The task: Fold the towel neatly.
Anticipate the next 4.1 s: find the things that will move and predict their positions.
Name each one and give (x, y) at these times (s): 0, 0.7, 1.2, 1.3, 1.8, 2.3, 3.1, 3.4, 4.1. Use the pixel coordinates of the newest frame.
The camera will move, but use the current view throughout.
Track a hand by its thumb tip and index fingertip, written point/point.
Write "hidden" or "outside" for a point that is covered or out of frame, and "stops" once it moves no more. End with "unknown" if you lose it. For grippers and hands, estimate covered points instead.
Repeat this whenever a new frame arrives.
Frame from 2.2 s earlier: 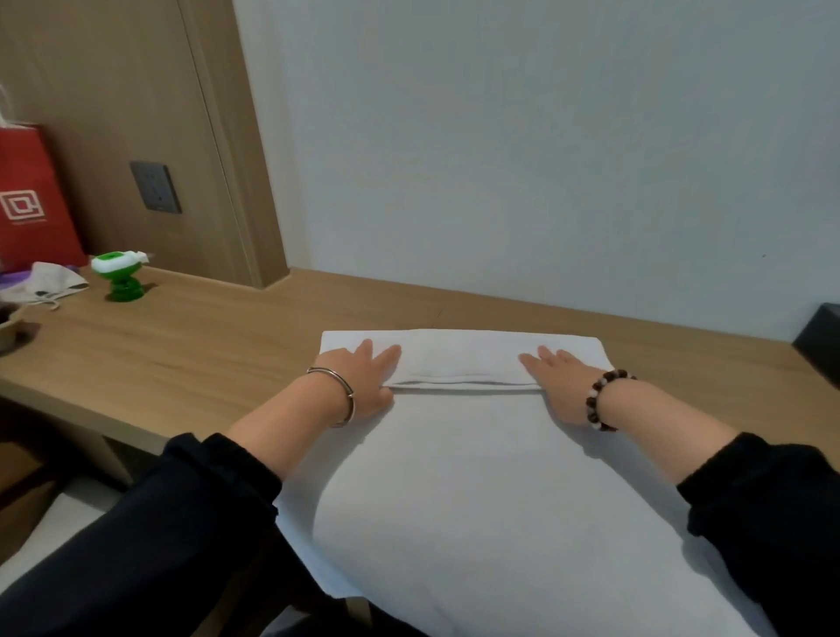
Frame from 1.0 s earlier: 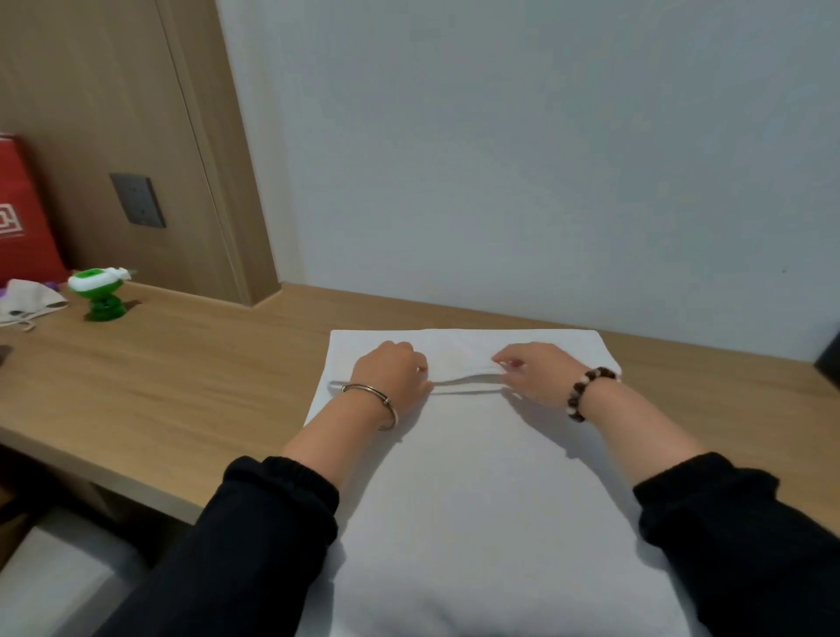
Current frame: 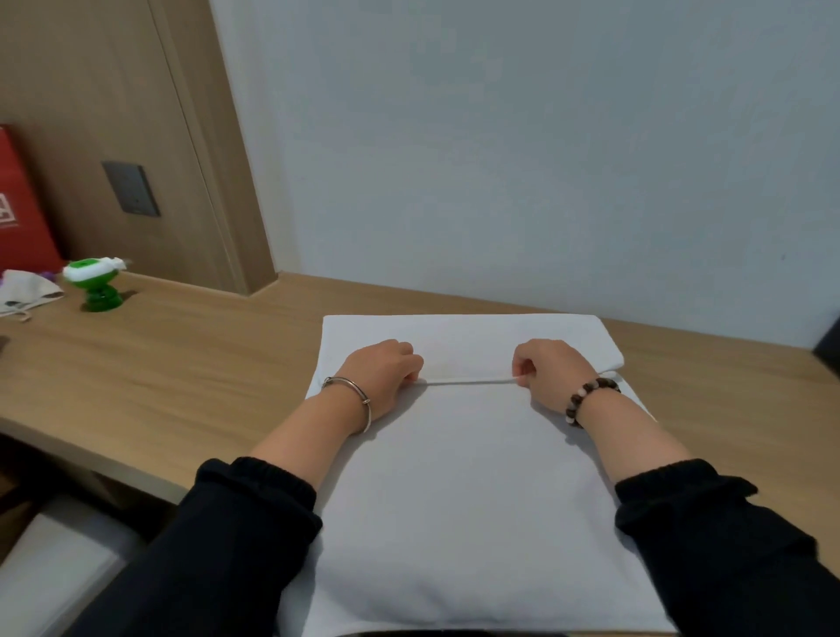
white towel: (472, 453) (463, 453) (461, 459) (460, 459) (476, 455) (466, 457) (463, 465) (462, 454) (468, 414)
left hand: (401, 368)/(409, 376) (358, 374)/(356, 377) (338, 389)/(343, 393) (357, 378)/(345, 389) (448, 365)/(449, 336) (386, 352)/(374, 325) (386, 361)/(395, 355) (383, 353)/(381, 339) (387, 333)/(381, 316)
right hand: (522, 374)/(519, 376) (524, 375)/(525, 366) (534, 368)/(526, 374) (532, 375)/(528, 380) (519, 338)/(517, 349) (511, 342)/(521, 320) (516, 355)/(511, 333) (516, 341)/(512, 336) (513, 335)/(527, 324)

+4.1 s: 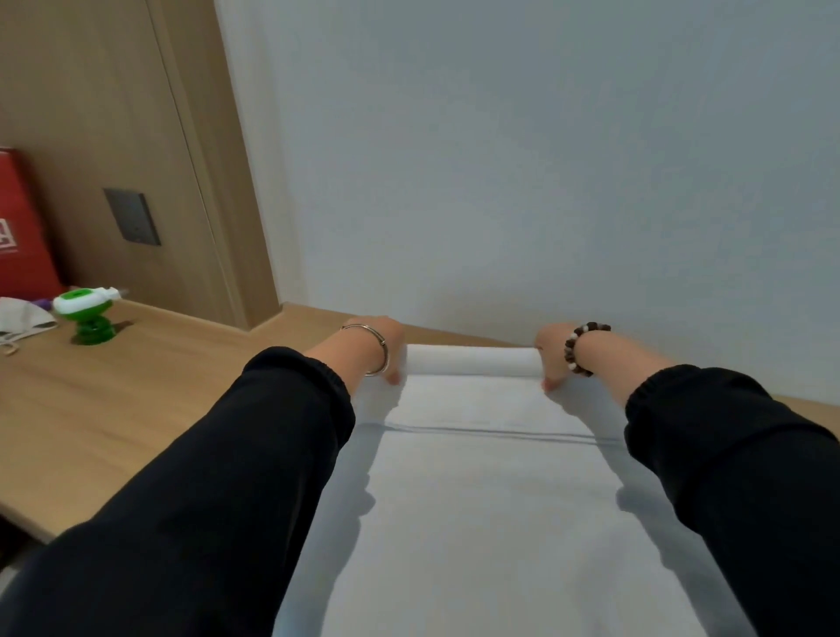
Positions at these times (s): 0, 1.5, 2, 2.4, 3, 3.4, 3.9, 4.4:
white towel: (486, 479) (490, 470) (491, 477) (496, 478) (473, 457) stops
left hand: (395, 381)/(389, 361) (380, 469)/(375, 448) (372, 503)/(372, 493) (380, 536)/(428, 473) (471, 526)/(457, 479) (494, 526)/(467, 498) (495, 510)/(471, 483) (459, 502)/(467, 478)
right hand: (538, 387)/(554, 374) (577, 483)/(536, 428) (590, 511)/(535, 442) (522, 554)/(467, 478) (533, 521)/(523, 458) (699, 461)/(697, 510) (695, 467)/(696, 491) (683, 488)/(689, 514)

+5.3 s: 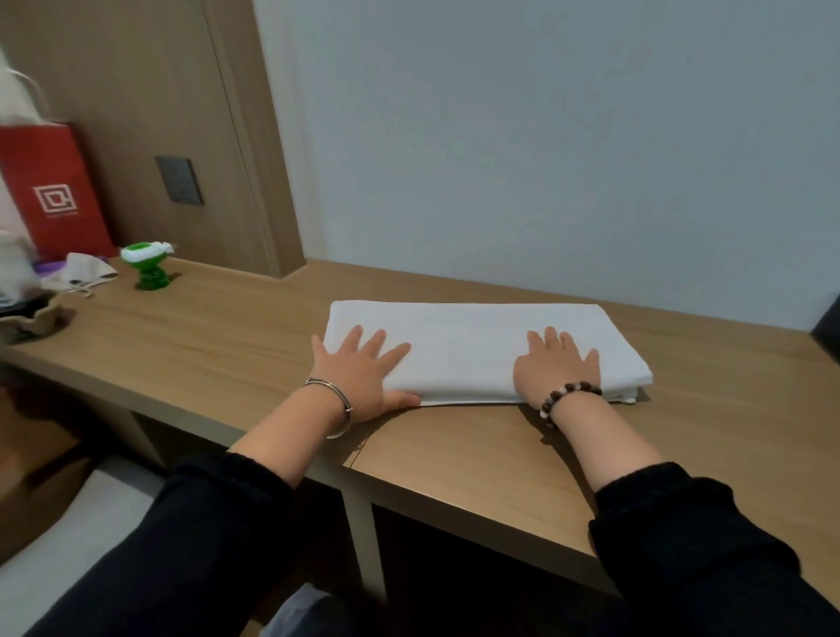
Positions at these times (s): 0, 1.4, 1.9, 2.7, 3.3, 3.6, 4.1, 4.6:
white towel: (475, 351) (509, 346) (512, 345) (507, 347) (502, 350) (503, 350) (496, 347) (491, 345)
left hand: (418, 395)/(407, 341) (362, 376)/(349, 391) (389, 386)/(367, 407) (351, 346)/(354, 354) (375, 343)/(350, 353) (375, 353)/(351, 360) stops
right hand: (528, 353)/(531, 331) (461, 344)/(459, 320) (411, 339)/(418, 313) (419, 349)/(415, 322) (419, 353)/(413, 324) (417, 355)/(409, 328) (389, 435)/(378, 404) (414, 441)/(405, 438)

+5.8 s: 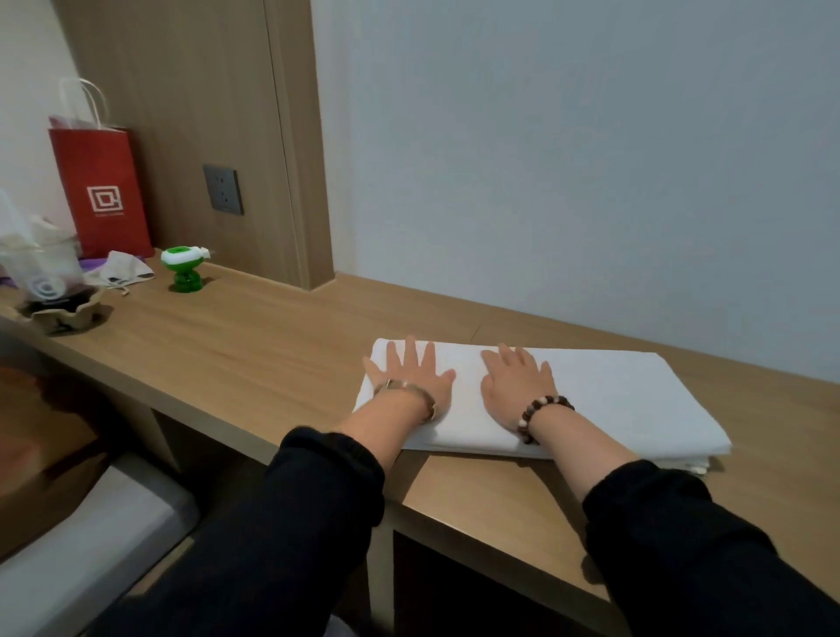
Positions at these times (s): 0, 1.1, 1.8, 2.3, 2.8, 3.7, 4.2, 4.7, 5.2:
white towel: (538, 401) (491, 399) (473, 388) (473, 392) (471, 393) (471, 393) (464, 387) (483, 395) (483, 400)
left hand: (445, 368)/(425, 340) (408, 344)/(398, 328) (430, 354)/(424, 341) (509, 410)/(506, 380) (510, 412)/(510, 380) (501, 410)/(506, 381) (475, 396)/(484, 374) (491, 422)/(495, 411) (434, 439)/(442, 382)
right hand: (489, 367)/(487, 348) (550, 400)/(524, 371) (522, 387)/(508, 401) (620, 449)/(578, 415) (591, 452)/(587, 438) (561, 408)/(600, 452) (521, 398)/(530, 393) (556, 381)/(554, 369) (502, 430)/(499, 399)

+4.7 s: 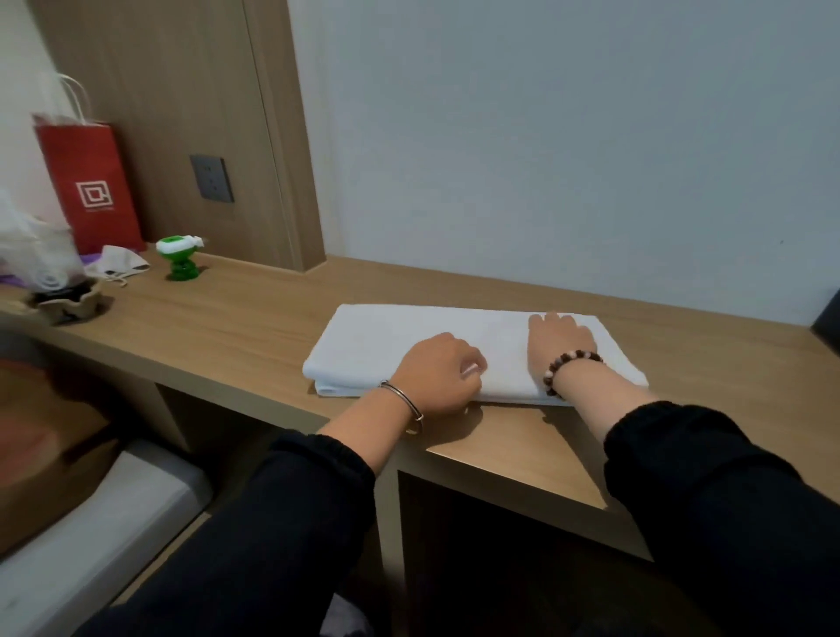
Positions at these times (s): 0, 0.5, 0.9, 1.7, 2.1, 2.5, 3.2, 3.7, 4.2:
left hand: (480, 370)/(484, 363) (429, 391)/(434, 341) (411, 380)/(430, 342) (423, 355)/(416, 343) (456, 329)/(457, 310) (383, 329)/(366, 309) (377, 355)/(374, 329) (432, 329)/(429, 306) (406, 335)/(401, 311)
right hand: (538, 334)/(537, 324) (491, 377)/(487, 352) (493, 377)/(487, 367) (499, 359)/(502, 334) (487, 330)/(490, 311) (558, 333)/(564, 318) (530, 352)/(536, 331) (488, 324)/(495, 303) (470, 337)/(476, 314)

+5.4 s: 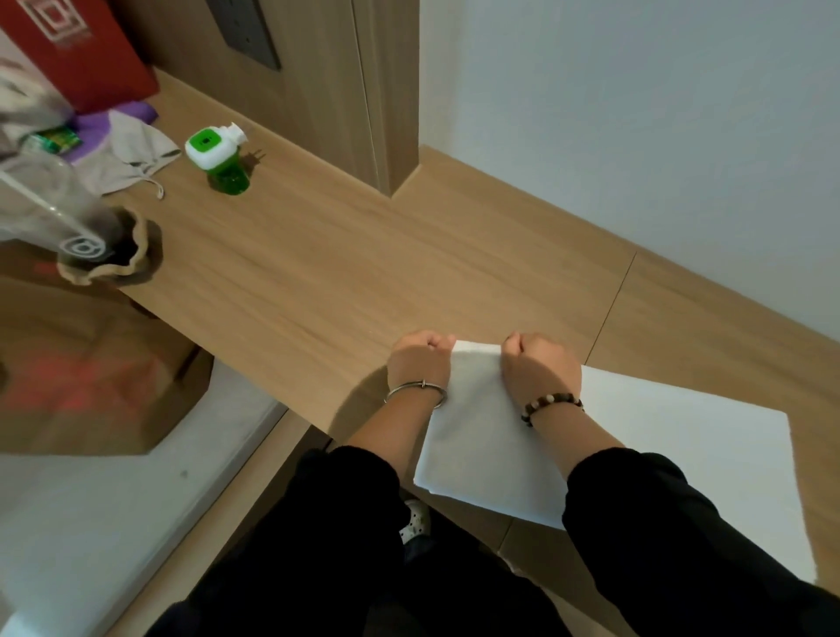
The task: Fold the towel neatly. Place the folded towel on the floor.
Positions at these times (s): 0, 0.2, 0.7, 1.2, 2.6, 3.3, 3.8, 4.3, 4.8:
white towel: (617, 453) (618, 452) (616, 448) (624, 455) (610, 454) (589, 449) (579, 447) (507, 386) outside
left hand: (447, 333)/(441, 359) (443, 340)/(443, 380) (440, 363)/(430, 379) (445, 397)/(426, 350) (533, 398)/(521, 349) (527, 397)/(542, 349) (526, 404)/(524, 376) (412, 366)/(408, 347) outside
right hand: (520, 331)/(522, 365) (512, 330)/(521, 367) (493, 325)/(501, 366) (516, 326)/(510, 337) (625, 433)/(641, 386) (643, 431)/(633, 367) (643, 427)/(660, 403) (585, 346)/(594, 342) outside

